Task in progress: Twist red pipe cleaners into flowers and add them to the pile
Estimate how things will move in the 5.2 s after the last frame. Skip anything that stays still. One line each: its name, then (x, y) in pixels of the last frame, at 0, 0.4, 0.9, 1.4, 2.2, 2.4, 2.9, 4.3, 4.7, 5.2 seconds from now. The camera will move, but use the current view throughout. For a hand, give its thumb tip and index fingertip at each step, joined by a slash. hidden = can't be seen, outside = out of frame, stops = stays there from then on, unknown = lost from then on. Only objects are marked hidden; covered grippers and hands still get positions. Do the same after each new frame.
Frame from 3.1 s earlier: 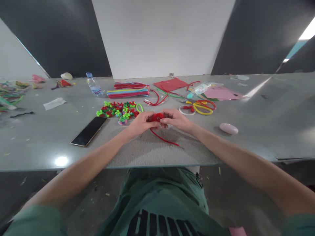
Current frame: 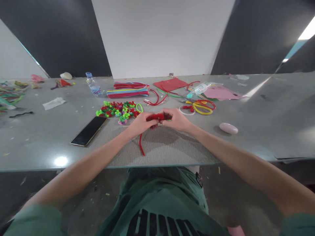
red pipe cleaner flower: (158, 117) (158, 116) (157, 116) (157, 117) (150, 109) (151, 110) (151, 111) (152, 119) stops
left hand: (159, 122)/(158, 126) (158, 122)/(157, 127) (158, 122)/(157, 126) (158, 116)/(157, 122) (156, 113)/(152, 112) (156, 115)/(153, 113) (156, 117)/(151, 114) (157, 123)/(158, 122) (156, 124)/(156, 124) (159, 123)/(157, 124)
right hand: (162, 122)/(161, 121) (161, 122)/(160, 121) (158, 119)/(159, 120) (158, 116)/(161, 120) (157, 118)/(160, 123) (157, 123)/(157, 124) (159, 125)/(156, 125) (162, 123)/(167, 127) (163, 123)/(169, 126) (163, 123)/(169, 127)

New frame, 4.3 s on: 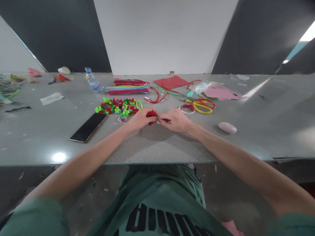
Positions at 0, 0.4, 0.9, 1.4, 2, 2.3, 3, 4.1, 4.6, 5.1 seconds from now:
left hand: (158, 120)/(158, 119) (156, 121)/(156, 121) (159, 120)/(158, 121) (158, 121)/(158, 115) (153, 117)/(156, 117) (153, 118)/(155, 118) (153, 120)/(157, 119) (158, 117)/(158, 116) (158, 117)/(157, 114) (157, 117)/(157, 110)
right hand: (162, 120)/(167, 125) (163, 120)/(169, 124) (163, 120)/(169, 124) (161, 119)/(159, 122) (160, 119)/(159, 123) (160, 120)/(158, 122) (160, 122)/(162, 126) (162, 116)/(160, 119) stops

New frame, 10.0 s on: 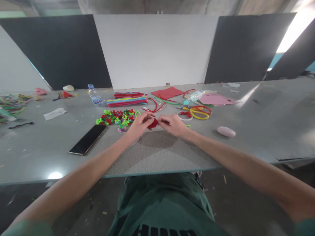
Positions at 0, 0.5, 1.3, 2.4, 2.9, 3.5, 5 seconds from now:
left hand: (155, 120)/(156, 118) (155, 126)/(155, 124) (156, 134)/(157, 126) (157, 123)/(157, 119) (155, 121)/(157, 121) stops
right hand: (160, 123)/(161, 127) (159, 124)/(159, 129) (160, 132)/(164, 136) (159, 121)/(163, 126) (159, 121)/(160, 126) (160, 121)/(160, 125) (161, 119)/(164, 124)

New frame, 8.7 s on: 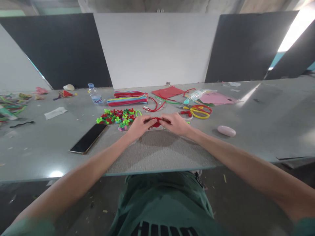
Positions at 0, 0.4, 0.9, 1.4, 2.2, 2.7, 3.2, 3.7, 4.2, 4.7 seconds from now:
left hand: (158, 120)/(155, 127) (158, 120)/(154, 127) (157, 119)/(155, 125) (156, 118)/(153, 126) (154, 116)/(152, 125) (159, 125)/(157, 123) stops

